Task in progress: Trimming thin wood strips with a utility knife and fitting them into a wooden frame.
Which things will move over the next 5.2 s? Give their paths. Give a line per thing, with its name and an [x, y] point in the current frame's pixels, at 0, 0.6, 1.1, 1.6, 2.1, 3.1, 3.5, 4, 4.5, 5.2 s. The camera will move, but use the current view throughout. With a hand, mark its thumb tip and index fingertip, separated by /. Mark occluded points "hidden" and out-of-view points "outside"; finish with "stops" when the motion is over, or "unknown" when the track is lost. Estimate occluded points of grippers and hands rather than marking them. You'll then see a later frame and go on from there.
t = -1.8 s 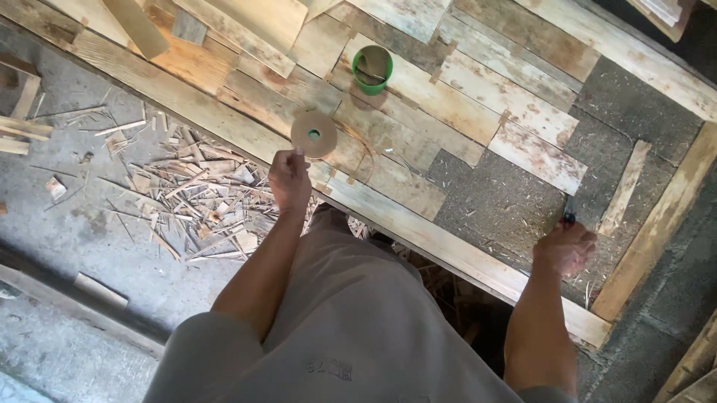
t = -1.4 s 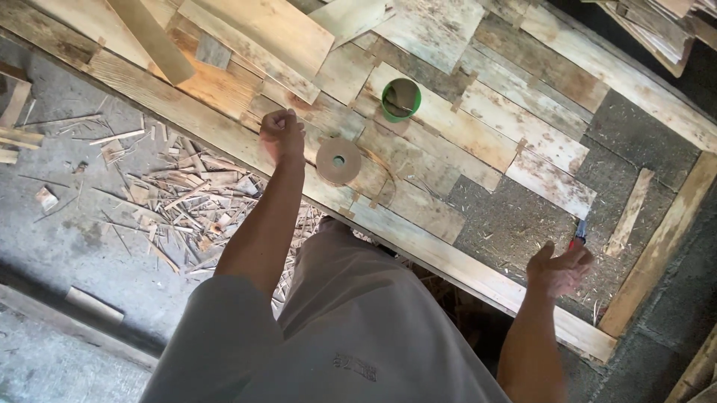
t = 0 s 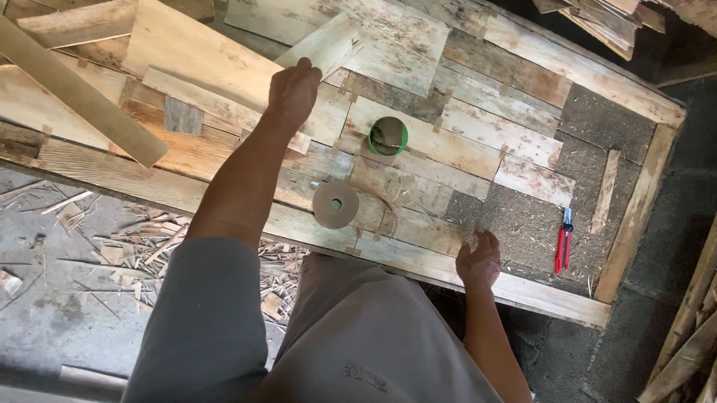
wide pale veneer sheet with a split: [210, 59] [258, 48] [267, 50] [265, 55] [268, 53] [273, 45] [271, 20] [443, 95] [486, 240] [550, 248]
long narrow pale wood strip with brown spots: [225, 109] [254, 90] [256, 85] [244, 90] [242, 103] [253, 104] stops
left hand: [309, 82]/[311, 84] [337, 104]/[348, 90] [302, 113]/[257, 89] [263, 111]/[251, 110] [257, 113]/[239, 114] [265, 82]/[259, 76] [221, 19]/[220, 14] [366, 63]/[371, 59] [459, 193]/[459, 191] [417, 250]/[426, 241]
right hand: [466, 245]/[478, 232] [467, 247]/[478, 233] [463, 248]/[479, 233] [463, 247]/[479, 233] [464, 247]/[481, 233] [461, 247]/[479, 233] [460, 247]/[478, 233] [495, 237]/[501, 228] [556, 237]/[567, 227] [597, 278]/[604, 277]

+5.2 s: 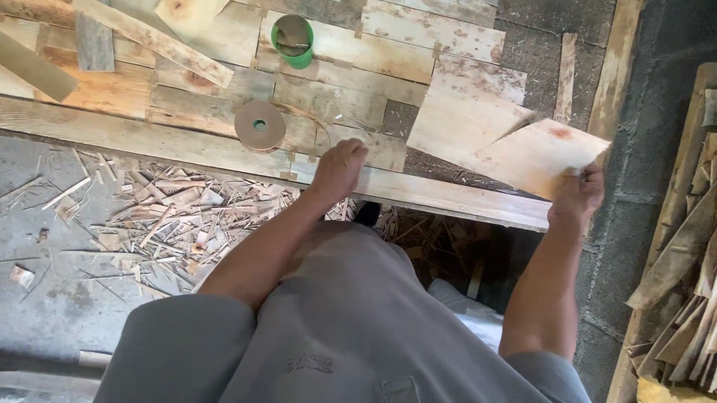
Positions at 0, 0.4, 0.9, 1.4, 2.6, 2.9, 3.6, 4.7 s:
red utility knife: hidden hidden hidden hidden hidden hidden [524, 145] [548, 132]
wide pale veneer sheet with a split: [504, 137] [496, 139] [477, 116] [474, 115] stops
left hand: [356, 160]/[363, 148] [371, 179]/[381, 154] [390, 163]/[396, 143] [393, 162]/[400, 138] [395, 162]/[402, 139] [399, 162]/[402, 139] [396, 165]/[401, 140] [391, 173]/[401, 140]
right hand: [571, 166]/[578, 162] [559, 165]/[566, 160] [537, 139]/[542, 134] [532, 137]/[537, 132] [529, 131]/[533, 127] [527, 131]/[532, 128] [533, 139]/[538, 131] [525, 146]/[535, 147]

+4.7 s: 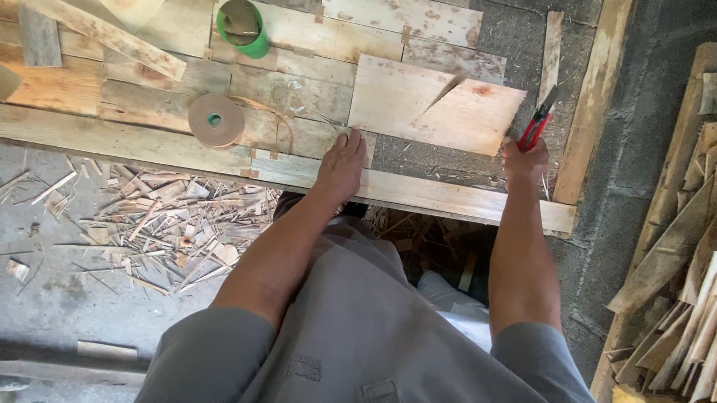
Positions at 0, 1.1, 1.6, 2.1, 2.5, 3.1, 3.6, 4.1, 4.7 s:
red utility knife: [537, 122] [528, 122] [457, 99] [389, 96] [386, 95] [386, 94] [380, 88] [382, 95] [386, 88]
wide pale veneer sheet with a split: [434, 105] [432, 107] [430, 103] [430, 93] [429, 92] [428, 91] [424, 87] [420, 93] [422, 98]
left hand: [349, 172]/[359, 137] [352, 171]/[363, 133] [361, 149]/[360, 135] [367, 143]/[365, 135] [364, 141]/[365, 132] [364, 142]/[365, 131] [359, 145]/[360, 132] [360, 143]/[356, 131] [390, 123]/[388, 124]
right hand: [506, 139]/[518, 141] [500, 140]/[511, 141] [464, 111]/[462, 107] [398, 99]/[402, 99] [398, 98]/[400, 97] [394, 98]/[400, 97] [398, 96]/[396, 93] [395, 97]/[396, 96] [398, 97]/[403, 98]

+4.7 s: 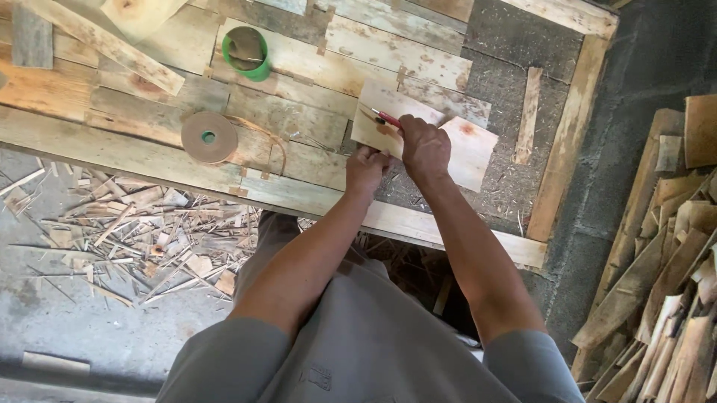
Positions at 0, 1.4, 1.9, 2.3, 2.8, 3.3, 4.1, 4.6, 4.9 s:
red utility knife: [390, 120] [508, 191] [509, 181] [501, 173] [501, 173] [502, 168] [499, 166] [503, 167] [495, 148]
wide pale veneer sheet with a split: [423, 132] [439, 134] [440, 136] [432, 133] [434, 135] [434, 134] [429, 134] stops
left hand: [390, 151]/[388, 151] [376, 150]/[377, 145] [329, 159]/[329, 150] [332, 158]/[338, 140] [330, 160]/[346, 141] [336, 161]/[348, 141] [347, 151]/[348, 133] [340, 162]/[349, 155] [340, 161]/[351, 147]
right hand: [401, 129]/[406, 130] [486, 185]/[491, 187] [487, 181]/[492, 185] [478, 173]/[484, 178] [479, 174]/[485, 177] [479, 173]/[490, 175] [476, 174]/[486, 177] [481, 175]/[488, 179] [497, 161]/[496, 161]

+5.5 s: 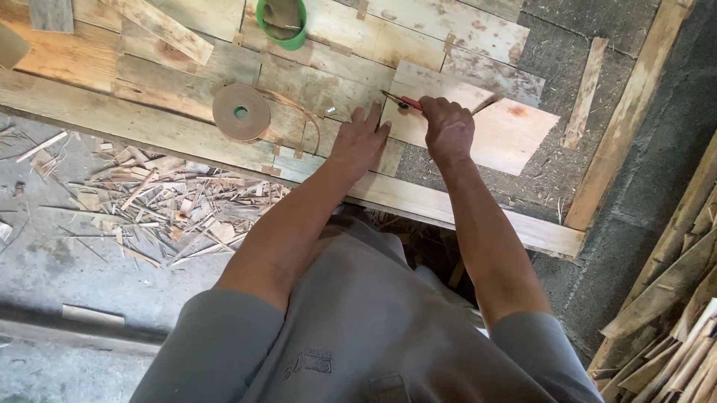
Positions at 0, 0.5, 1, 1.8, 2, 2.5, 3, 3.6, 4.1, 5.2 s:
red utility knife: [411, 103] [407, 106] [421, 100] [420, 101] [420, 101] [419, 102] [417, 103] [415, 102] [423, 100] [505, 49]
left hand: [379, 143]/[387, 123] [378, 142]/[385, 122] [379, 140]/[384, 120] [375, 139]/[384, 120] [374, 139]/[384, 119] [371, 143]/[384, 120] [376, 140]/[385, 120] [384, 136]/[375, 128] [399, 130]/[396, 129] [455, 35]/[448, 34]
right hand: [427, 110]/[423, 106] [426, 121]/[419, 104] [444, 104]/[433, 99] [442, 106]/[431, 99] [441, 105]/[431, 99] [441, 105]/[432, 102] [440, 115]/[432, 103] [440, 111]/[433, 104] [442, 109]/[438, 103] [504, 77]/[515, 42]

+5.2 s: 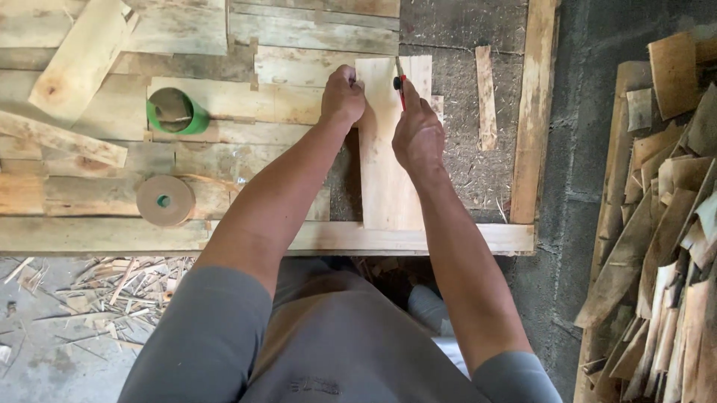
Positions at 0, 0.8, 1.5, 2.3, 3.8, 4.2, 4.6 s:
red utility knife: [401, 90] [396, 75] [399, 83] [398, 93] [396, 125] [394, 130] [395, 138]
wide pale veneer sheet with a split: [391, 143] [387, 122] [388, 132] [388, 134] stops
left hand: [361, 82]/[355, 82] [378, 166]/[379, 130] [370, 212]/[386, 159] [369, 213]/[386, 161] stops
right hand: [409, 114]/[409, 81] [396, 109]/[403, 74] [401, 114]/[404, 81] [400, 126]/[403, 92] [386, 165]/[402, 126] [388, 167]/[401, 131] [394, 171]/[400, 138]

